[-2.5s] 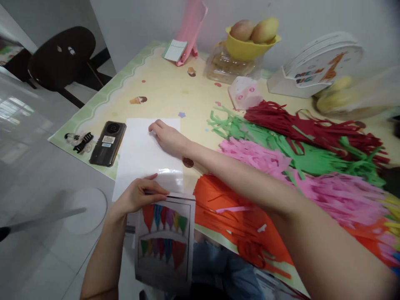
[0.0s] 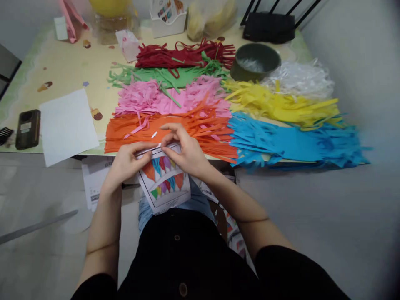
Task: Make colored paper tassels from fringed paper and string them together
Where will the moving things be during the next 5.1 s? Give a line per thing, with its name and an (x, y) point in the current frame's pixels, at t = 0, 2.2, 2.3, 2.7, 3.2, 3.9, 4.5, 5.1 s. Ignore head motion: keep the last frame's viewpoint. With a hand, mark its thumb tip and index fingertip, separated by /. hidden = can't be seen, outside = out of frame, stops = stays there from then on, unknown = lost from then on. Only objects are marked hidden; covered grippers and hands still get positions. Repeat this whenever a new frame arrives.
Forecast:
tassel garland package with printed picture: (162, 177) (362, 226) (267, 252) stops
left hand: (153, 153)/(157, 147) (166, 150)/(175, 129) (157, 143)/(162, 131) (131, 144)/(133, 140) (97, 136)/(84, 131) (169, 139)/(169, 137) (168, 134)/(167, 134) (167, 131)/(168, 132)
right hand: (165, 148)/(161, 131) (294, 223)/(292, 226) (286, 217)/(287, 223) (200, 151)/(192, 148) (181, 145)/(177, 140) (182, 138)/(180, 139) (181, 137)/(180, 137) (175, 141)/(171, 134)

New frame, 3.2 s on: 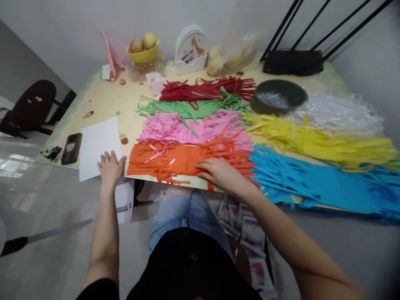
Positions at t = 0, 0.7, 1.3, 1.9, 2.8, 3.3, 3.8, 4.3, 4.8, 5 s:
orange fringed paper sheet: hidden hidden hidden (189, 161) (186, 160) (159, 142) (84, 131) (191, 153) (193, 150) (193, 148)
left hand: (124, 158)/(114, 151) (188, 167)/(188, 165) (188, 163)/(187, 162) (187, 160)/(188, 160) (182, 158)/(182, 156) (133, 134)/(135, 135) (127, 130)/(127, 126) (184, 159)/(175, 154) (174, 150)/(168, 138) (164, 147)/(162, 141)
right hand: (200, 174)/(196, 168) (201, 168)/(199, 168) (200, 166)/(200, 166) (195, 172)/(191, 165) (188, 172)/(187, 169) (188, 167)/(188, 165) (186, 158)/(186, 145) (219, 143)/(205, 139) (217, 145)/(221, 143) (223, 146)/(222, 140)

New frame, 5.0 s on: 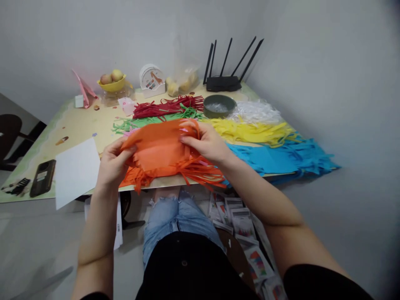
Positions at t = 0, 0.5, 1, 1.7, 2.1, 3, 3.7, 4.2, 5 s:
orange fringed paper sheet: (159, 145) (163, 152) (159, 154) (153, 146) (163, 153) (160, 156) (164, 159) (160, 157) (163, 155)
left hand: (138, 148)/(136, 145) (130, 160)/(140, 165) (138, 164)/(141, 167) (143, 152)/(148, 156) (160, 160)/(154, 167) (143, 158)/(143, 159) (156, 162)/(153, 157) (144, 158)/(146, 153) (149, 160)/(146, 162)
right hand: (178, 139)/(178, 136) (192, 137)/(184, 147) (192, 105)/(190, 84) (163, 150)/(170, 151) (174, 148)/(175, 151) (186, 151)/(174, 153) (177, 155)/(172, 152) (178, 152)/(173, 152) (178, 153)/(177, 153)

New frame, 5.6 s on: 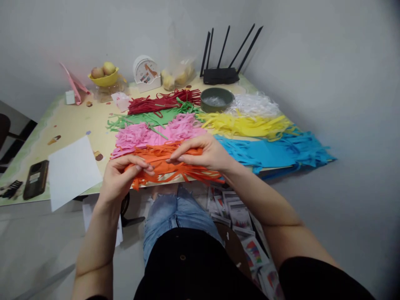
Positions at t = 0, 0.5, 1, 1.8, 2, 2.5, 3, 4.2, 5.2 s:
orange fringed paper sheet: (161, 165) (166, 164) (169, 151) (171, 132) (169, 138) (175, 141) (174, 134) (164, 156) (162, 161)
left hand: (145, 164)/(145, 167) (161, 164)/(161, 167) (160, 155)/(168, 151) (143, 125)/(146, 133) (147, 133)/(151, 138) (158, 136)/(155, 138) (170, 131)/(170, 131) (163, 152)/(162, 154) (165, 156)/(158, 155)
right hand: (176, 161)/(170, 162) (183, 170)/(172, 169) (170, 157)/(168, 159) (212, 86)/(213, 89) (205, 100)/(207, 97) (211, 93)/(211, 92) (178, 130)/(176, 127) (162, 153)/(165, 149) (160, 152)/(162, 155)

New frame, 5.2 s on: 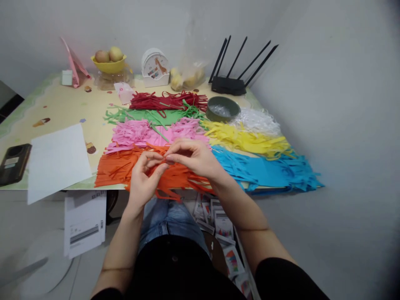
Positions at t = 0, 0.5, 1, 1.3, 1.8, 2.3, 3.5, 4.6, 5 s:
orange fringed paper sheet: (166, 168) (145, 170) (13, 164) (38, 168) stops
orange fringed paper sheet: hidden hidden hidden hidden (162, 164) (164, 164) outside (144, 153) (151, 162)
left hand: (169, 162)/(160, 160) (139, 161)/(128, 164) (50, 157)/(41, 155) (103, 155)/(101, 154) (160, 172)/(158, 172) (160, 171)/(160, 172) outside (122, 152)/(124, 149) (117, 161)/(125, 157)
right hand: (165, 157)/(166, 161) (134, 145)/(136, 151) (169, 179)/(166, 177) (172, 172)/(171, 173) (173, 172)/(171, 170) (173, 170)/(171, 170) (162, 169)/(159, 158) (166, 149)/(168, 152) (171, 155)/(168, 150)

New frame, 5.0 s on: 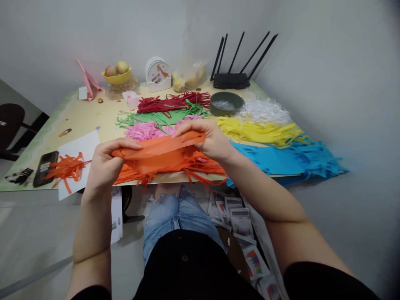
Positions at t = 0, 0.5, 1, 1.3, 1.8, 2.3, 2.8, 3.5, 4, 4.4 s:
left hand: (132, 153)/(138, 149) (130, 166)/(142, 167) (160, 158)/(145, 167) (148, 150)/(141, 158) (141, 157)/(141, 156) (150, 156)/(141, 164) (155, 159)/(148, 166) (147, 158)/(150, 158) (153, 160)/(152, 155) (150, 156)/(147, 155)
right hand: (176, 143)/(173, 140) (194, 144)/(174, 145) (181, 147)/(173, 139) (171, 143)/(179, 144) (184, 145)/(177, 149) (179, 147)/(169, 143) (176, 150)/(181, 153) (177, 151)/(171, 152) (177, 152)/(175, 153) (176, 151)/(169, 149)

